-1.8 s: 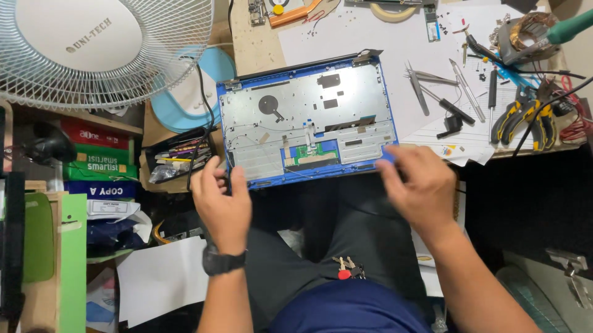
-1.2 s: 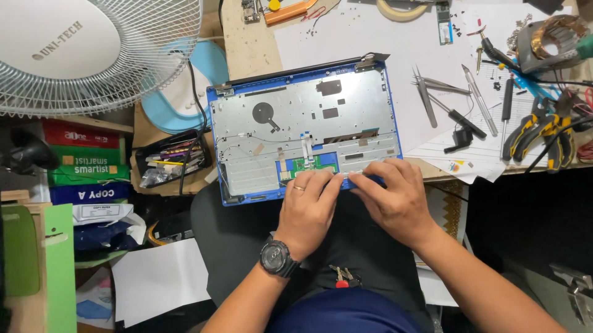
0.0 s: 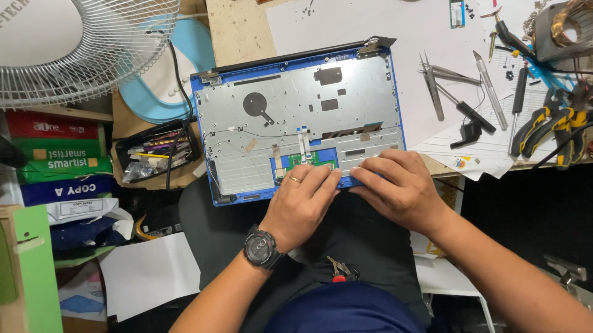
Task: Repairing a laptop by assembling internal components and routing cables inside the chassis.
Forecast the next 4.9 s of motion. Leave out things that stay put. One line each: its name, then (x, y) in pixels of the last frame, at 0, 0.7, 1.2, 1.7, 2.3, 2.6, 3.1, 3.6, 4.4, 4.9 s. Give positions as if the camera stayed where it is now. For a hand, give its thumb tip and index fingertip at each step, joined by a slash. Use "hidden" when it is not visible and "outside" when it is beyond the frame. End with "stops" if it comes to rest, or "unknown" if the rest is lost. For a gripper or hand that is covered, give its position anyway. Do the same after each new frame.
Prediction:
blue laptop with exposed metal plate: (298, 124) (297, 125) (297, 128) (297, 128) (298, 128) (297, 129) (298, 128) (296, 129) (297, 128) (293, 141)
left hand: (335, 193)/(338, 170) (332, 192)/(339, 177) (332, 194)/(339, 179) (333, 196)/(337, 173) (333, 194)/(337, 178) (335, 194)/(338, 177) (335, 191)/(340, 163) (336, 191)/(340, 161) (337, 193)/(345, 154) (320, 209)/(333, 181)
right hand: (357, 189)/(355, 171) (355, 191)/(349, 175) (353, 191)/(349, 174) (355, 190)/(350, 174) (348, 192)/(349, 165) (348, 193)/(348, 165) (359, 193)/(370, 155) (361, 188)/(367, 158) (387, 181)/(403, 154) (389, 195)/(391, 178)

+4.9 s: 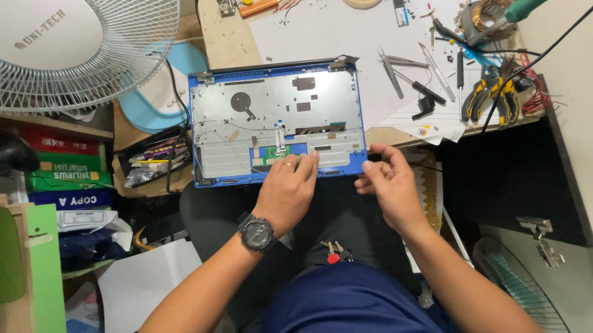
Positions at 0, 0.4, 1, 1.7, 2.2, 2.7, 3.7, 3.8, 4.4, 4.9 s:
blue laptop with exposed metal plate: (277, 123) (274, 146) (274, 146) (273, 144) (275, 142) (275, 140) (274, 129) (273, 129) (273, 138) (274, 139)
left hand: (307, 178)/(314, 150) (294, 207)/(301, 183) (317, 193)/(316, 183) (316, 192)/(316, 184) (296, 218)/(303, 208) (299, 219)/(304, 203) (300, 197)/(311, 189) (308, 192)/(314, 188) (326, 183)/(321, 176) (329, 183)/(328, 176)
right hand: (367, 163)/(368, 150) (339, 185)/(330, 178) (334, 183)/(327, 174) (335, 189)/(328, 181) (335, 187)/(329, 180) (349, 180)/(343, 166) (350, 181)/(351, 166) (348, 180)/(348, 167) (340, 180)/(346, 157) (339, 182)/(349, 152)

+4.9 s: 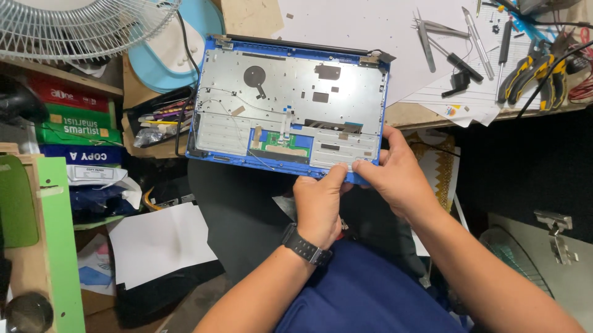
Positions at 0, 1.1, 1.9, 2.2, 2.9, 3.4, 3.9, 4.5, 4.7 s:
left hand: (344, 164)/(343, 156) (342, 161)/(338, 152) (344, 155)/(337, 144) (324, 152)/(320, 141) (333, 148)/(327, 140) (317, 149)/(315, 140) (319, 145)/(314, 137) (326, 137)/(315, 126) (339, 137)/(324, 125)
right hand: (355, 164)/(369, 131) (359, 158)/(361, 131) (360, 154)/(352, 124) (360, 153)/(355, 124) (347, 145)/(354, 119) (348, 147)/(353, 120) stops

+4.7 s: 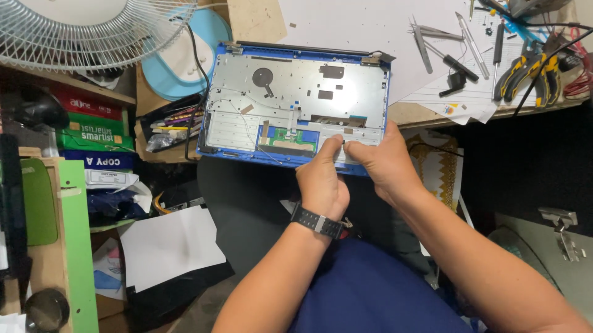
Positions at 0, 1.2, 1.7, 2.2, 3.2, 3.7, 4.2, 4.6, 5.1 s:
right hand: (346, 145)/(347, 121) (344, 143)/(345, 124) (344, 143)/(342, 126) (349, 142)/(350, 123) (353, 139)/(353, 113) (355, 135)/(354, 119) (350, 134)/(351, 118) stops

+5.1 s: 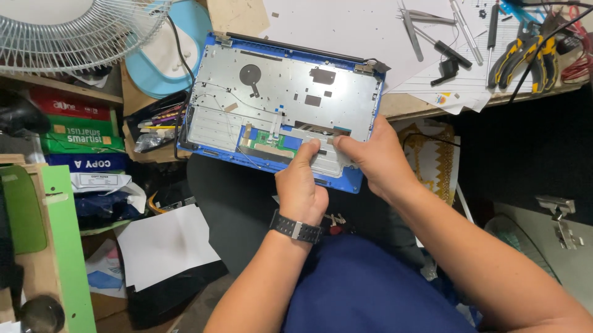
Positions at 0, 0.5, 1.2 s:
left hand: (315, 142)/(307, 133) (296, 140)/(294, 133) (304, 144)/(297, 136)
right hand: (335, 140)/(338, 116) (336, 141)/(341, 115) (340, 149)/(323, 139)

